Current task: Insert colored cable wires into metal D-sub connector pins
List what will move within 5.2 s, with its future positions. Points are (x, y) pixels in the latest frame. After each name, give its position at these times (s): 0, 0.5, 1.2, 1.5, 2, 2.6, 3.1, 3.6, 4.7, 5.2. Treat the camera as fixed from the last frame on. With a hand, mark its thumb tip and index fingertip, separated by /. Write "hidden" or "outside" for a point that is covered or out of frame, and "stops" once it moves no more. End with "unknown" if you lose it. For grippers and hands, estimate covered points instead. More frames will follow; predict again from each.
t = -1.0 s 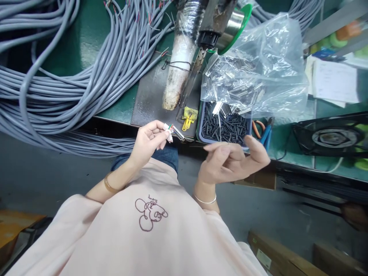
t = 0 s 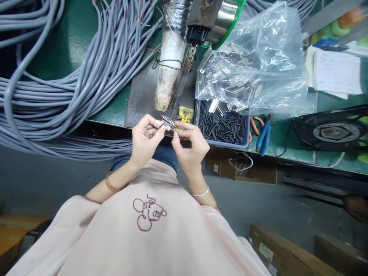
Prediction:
metal D-sub connector: (169, 123) (170, 121) (171, 124) (171, 122) (170, 123) (169, 123) (171, 119) (169, 120) (172, 137) (168, 140)
grey cable with colored wires: (158, 129) (157, 129) (157, 131) (156, 130) (156, 130) (155, 130) (155, 128) (155, 128) (160, 137) (155, 140)
left hand: (170, 127)/(157, 130) (167, 125)/(162, 127) (167, 128)/(161, 129) (172, 125)/(161, 128) (168, 127)/(161, 128) (166, 126)/(162, 128) (167, 123)/(161, 125) (168, 122)/(160, 127) (167, 141)/(162, 140) (167, 142)/(159, 142)

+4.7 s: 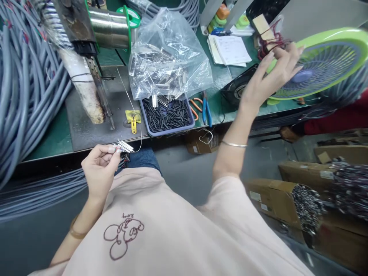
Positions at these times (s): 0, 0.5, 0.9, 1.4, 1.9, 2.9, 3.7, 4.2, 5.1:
metal D-sub connector: (125, 146) (123, 150) (122, 151) (120, 152) (123, 151) (123, 147) (123, 150) (125, 148) (118, 149)
grey cable with colored wires: (113, 151) (109, 156) (110, 157) (109, 157) (112, 159) (110, 155) (116, 156) (118, 154) (110, 156)
thin solder wire: (138, 125) (138, 125) (138, 125) (138, 125) (138, 125) (138, 125) (138, 125) (138, 125) (147, 133)
left hand: (122, 152)/(116, 154) (122, 153)/(114, 156) (119, 156)/(110, 158) (115, 157)/(108, 160) (120, 156)/(112, 159) (121, 152)/(115, 155) (119, 157)/(120, 155) (124, 155)/(118, 156) (114, 156)/(108, 156)

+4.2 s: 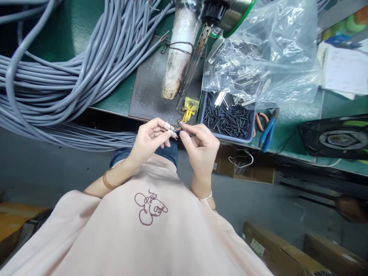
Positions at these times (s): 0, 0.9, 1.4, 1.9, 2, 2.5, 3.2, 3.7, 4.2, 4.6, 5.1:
metal D-sub connector: (178, 128) (178, 125) (177, 123) (176, 113) (176, 112) (177, 109) (177, 109) (174, 112) (175, 108) (176, 111) (178, 115)
grey cable with colored wires: (170, 130) (167, 128) (167, 128) (166, 118) (166, 118) (166, 115) (166, 114) (164, 117) (165, 114) (166, 115) (168, 119)
thin solder wire: (200, 106) (206, 122) (201, 102) (201, 102) (201, 102) (201, 102) (201, 102) (201, 102) (201, 102) (201, 102) (206, 111)
left hand: (177, 134)/(168, 132) (174, 130)/(161, 128) (175, 131)/(165, 130) (174, 121)/(167, 122) (173, 120)/(167, 122) (173, 118)/(167, 120) (174, 117)/(168, 119) (174, 120)/(167, 122) (175, 117)/(167, 118) (174, 118)/(166, 119) (178, 121)/(166, 121)
right hand: (181, 131)/(177, 125) (206, 147)/(211, 138) (182, 131)/(181, 136) (183, 123)/(182, 130) (182, 121)/(181, 129) (181, 119)/(181, 126) (181, 118)/(181, 125) (181, 120)/(181, 128) (180, 117)/(180, 124) (179, 119)/(179, 127) (216, 127)/(216, 124)

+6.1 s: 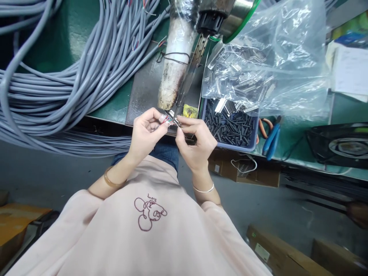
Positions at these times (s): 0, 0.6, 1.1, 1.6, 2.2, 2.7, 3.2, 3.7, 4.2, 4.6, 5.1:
metal D-sub connector: (173, 119) (178, 126) (173, 124) (172, 118) (172, 120) (170, 120) (171, 118) (171, 120) (171, 121) (174, 126) (172, 122)
grey cable with colored wires: (162, 123) (167, 130) (162, 129) (160, 124) (160, 125) (160, 126) (160, 124) (160, 126) (161, 125) (165, 132) (161, 127)
left hand: (173, 125)/(163, 125) (177, 135)/(169, 133) (177, 131)/(164, 131) (176, 124)/(164, 126) (175, 126)/(164, 127) (176, 127)/(164, 128) (173, 124)/(164, 125) (173, 127)/(164, 128) (174, 126)/(163, 127) (176, 136)/(166, 134) (174, 130)/(161, 129)
right hand: (178, 128)/(177, 136) (180, 131)/(183, 140) (184, 132)/(184, 137) (177, 127)/(177, 134) (175, 129)/(175, 135) (176, 127)/(174, 132) (175, 125)/(174, 130) (175, 127)/(176, 134) (179, 127)/(179, 133) (181, 131)/(180, 136) (180, 132)/(179, 135)

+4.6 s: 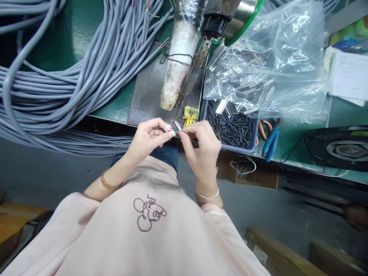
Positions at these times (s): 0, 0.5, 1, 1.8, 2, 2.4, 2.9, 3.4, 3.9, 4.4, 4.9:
metal D-sub connector: (177, 126) (174, 122) (174, 117) (178, 132) (178, 135) (177, 137) (180, 138) (181, 146) (173, 134) (172, 122) (174, 118)
grey cable with colored wires: (167, 132) (164, 127) (163, 123) (162, 138) (161, 139) (160, 141) (162, 144) (160, 147) (161, 141) (159, 130) (159, 127)
thin solder wire: (201, 107) (201, 107) (201, 107) (201, 107) (201, 107) (201, 107) (201, 107) (201, 107) (211, 125) (198, 105) (198, 105)
left hand: (178, 136)/(168, 134) (176, 130)/(164, 129) (177, 123)/(166, 125) (175, 140)/(169, 140) (175, 141)/(170, 136) (176, 141)/(168, 141) (174, 145)/(169, 138) (176, 154)/(168, 152) (171, 145)/(163, 143) (173, 129)/(163, 130) (171, 123)/(165, 126)
right hand: (183, 131)/(182, 136) (182, 132)/(181, 135) (179, 126)/(177, 130) (185, 132)/(186, 137) (180, 136)/(184, 143) (178, 140)/(180, 147) (185, 138)/(187, 145) (184, 144)/(188, 150) (215, 144)/(219, 138) (178, 133)/(176, 140) (179, 128)/(178, 134)

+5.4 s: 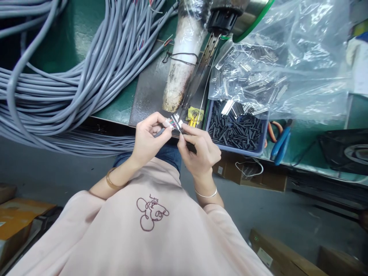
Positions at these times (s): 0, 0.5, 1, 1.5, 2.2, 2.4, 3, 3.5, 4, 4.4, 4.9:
metal D-sub connector: (177, 124) (174, 125) (177, 121) (175, 122) (177, 135) (181, 146) (184, 145) (182, 133) (184, 136) (182, 135) (178, 136)
grey cable with colored wires: (160, 132) (159, 137) (160, 132) (160, 132) (164, 142) (164, 153) (167, 150) (168, 143) (170, 143) (168, 143) (163, 147)
thin solder wire: (201, 103) (201, 103) (201, 103) (201, 103) (201, 103) (201, 103) (201, 103) (201, 103) (201, 103) (201, 103) (213, 133)
short black heat-shrink tube: hidden hidden hidden hidden hidden hidden (235, 120) (191, 143) (191, 143) (185, 145) (176, 146)
left hand: (173, 129)/(166, 130) (173, 135)/(169, 136) (170, 126)/(168, 130) (171, 129)/(168, 132) (166, 140)/(170, 142) (169, 156)/(175, 157) (178, 157)/(172, 149) (177, 147)/(170, 141) (179, 149)/(172, 144) (177, 148)/(171, 143) (177, 154)/(170, 146)
right hand: (180, 135)/(179, 141) (181, 134)/(180, 139) (181, 128)/(180, 133) (180, 131)/(178, 137) (167, 151)/(168, 152) (173, 152)/(173, 158) (231, 118)/(238, 125) (195, 144)/(195, 147) (196, 145)/(194, 147) (189, 147)/(188, 149) (229, 158)/(231, 153)

